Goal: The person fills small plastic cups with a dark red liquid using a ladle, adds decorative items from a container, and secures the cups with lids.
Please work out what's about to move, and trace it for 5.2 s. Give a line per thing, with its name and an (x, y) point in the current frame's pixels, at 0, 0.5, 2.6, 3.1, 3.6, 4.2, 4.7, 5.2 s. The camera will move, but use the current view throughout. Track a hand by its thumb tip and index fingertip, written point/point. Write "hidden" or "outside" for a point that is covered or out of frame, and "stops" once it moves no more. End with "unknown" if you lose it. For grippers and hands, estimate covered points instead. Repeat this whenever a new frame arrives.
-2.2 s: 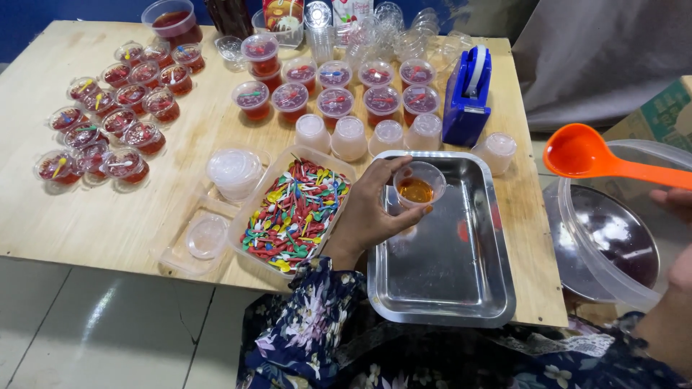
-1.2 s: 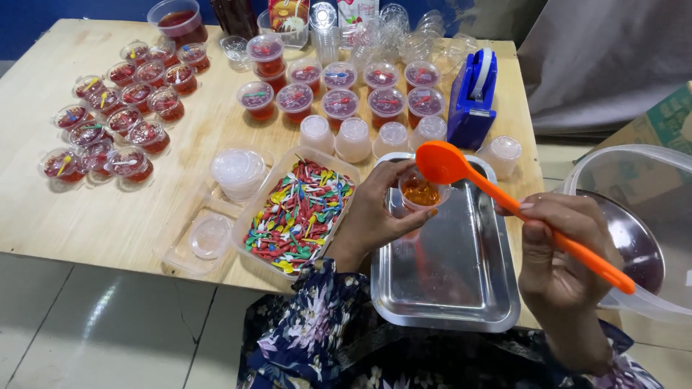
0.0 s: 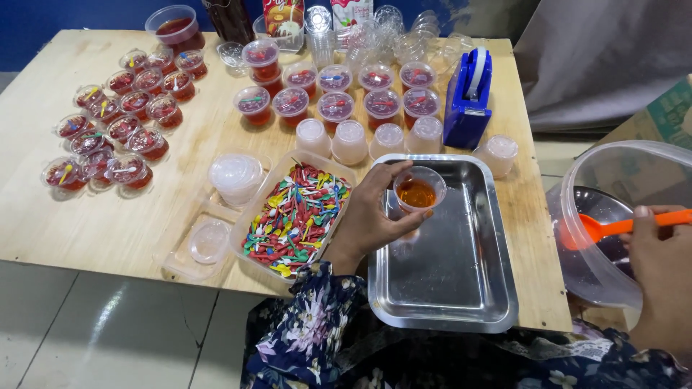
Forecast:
orange plastic ladle: (625, 226) (619, 228) hidden hidden (657, 179) (552, 185) (531, 198) (539, 199)

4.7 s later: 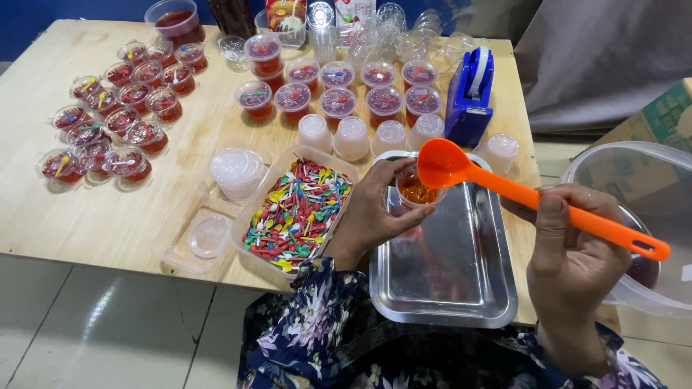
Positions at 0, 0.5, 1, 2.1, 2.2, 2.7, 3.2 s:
orange plastic ladle: (530, 198) (538, 198) (651, 201) (626, 224) stops
right hand: (544, 197)/(549, 197) (572, 196)/(564, 195) outside/(683, 202) (680, 212)/(657, 215) (681, 213)/(659, 217) (682, 214)/(661, 218) (685, 214)/(666, 219)

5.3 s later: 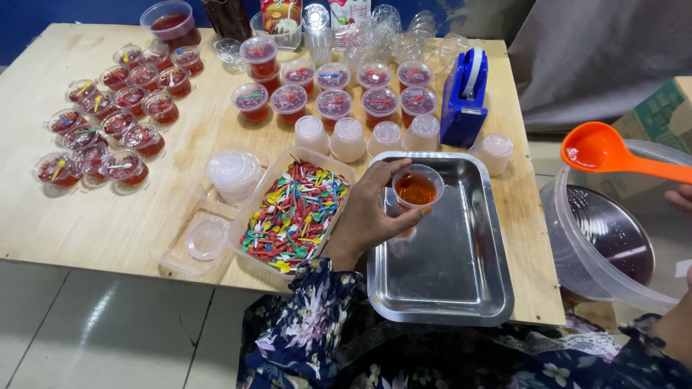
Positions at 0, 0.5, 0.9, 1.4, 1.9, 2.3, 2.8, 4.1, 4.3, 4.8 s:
orange plastic ladle: hidden (555, 175) (519, 189) (520, 197) (648, 187) (608, 222) (611, 223) (622, 218) stops

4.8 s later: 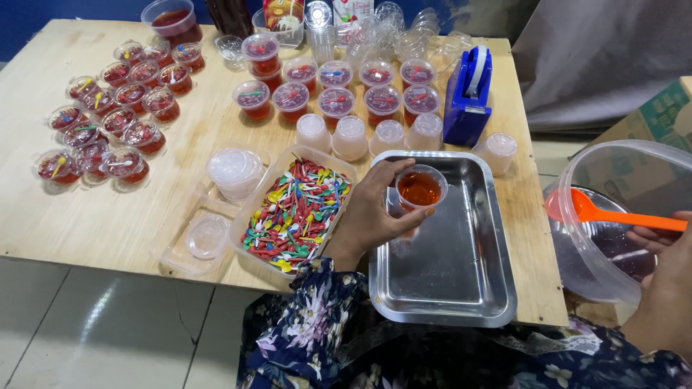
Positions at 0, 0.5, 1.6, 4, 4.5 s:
orange plastic ladle: (625, 218) (625, 218) (624, 218) (625, 176) (550, 176)
right hand: (690, 224)/(672, 215) (691, 220)/(672, 213) (690, 220)/(672, 213) outside/(663, 188) (601, 156)/(591, 167)

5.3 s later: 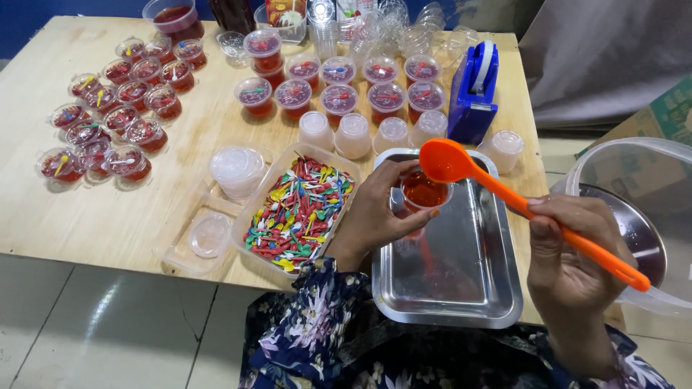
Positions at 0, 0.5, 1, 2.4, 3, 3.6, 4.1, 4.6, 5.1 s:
orange plastic ladle: (519, 205) (544, 189) (514, 187) (508, 190) stops
small clear plastic cup: (426, 190) (426, 193) (426, 197) (432, 210) (431, 215) stops
left hand: (434, 211)/(423, 163) (434, 215)/(422, 167) (434, 218)/(423, 171) (436, 236)/(431, 184) (432, 239)/(429, 190) (431, 242)/(429, 193) (432, 244)/(428, 192) stops
right hand: (539, 211)/(542, 214) (576, 174)/(564, 182) (548, 169)/(527, 178) (459, 208)/(454, 198) (455, 212)/(450, 202) stops

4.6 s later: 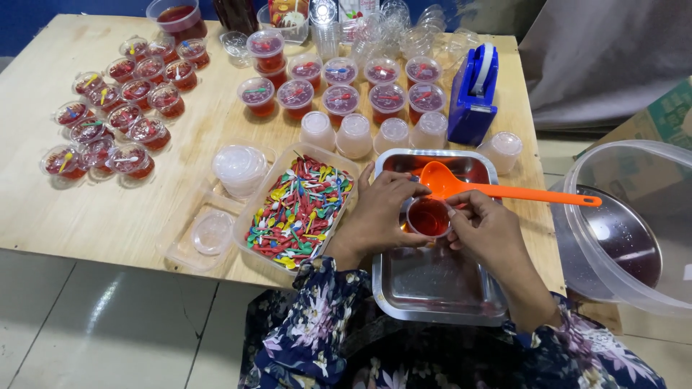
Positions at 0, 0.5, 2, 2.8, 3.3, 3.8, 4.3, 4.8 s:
clear round plastic lid: hidden hidden (207, 235) (206, 235) (263, 191) (413, 210) (426, 215) (429, 215)
left hand: (430, 246)/(427, 192) (429, 248)/(429, 191) (142, 215)/(150, 198) (138, 202)/(147, 186) (170, 184)/(198, 155) (395, 180)/(396, 159) (425, 196)/(416, 179) (418, 216)/(417, 180)
right hand: (452, 215)/(446, 204) (451, 214)/(446, 204) (216, 207)/(217, 209) (217, 212)/(215, 208) (273, 170)/(271, 164) (430, 188)/(427, 178) (447, 203)/(444, 194) (449, 203)/(447, 195)

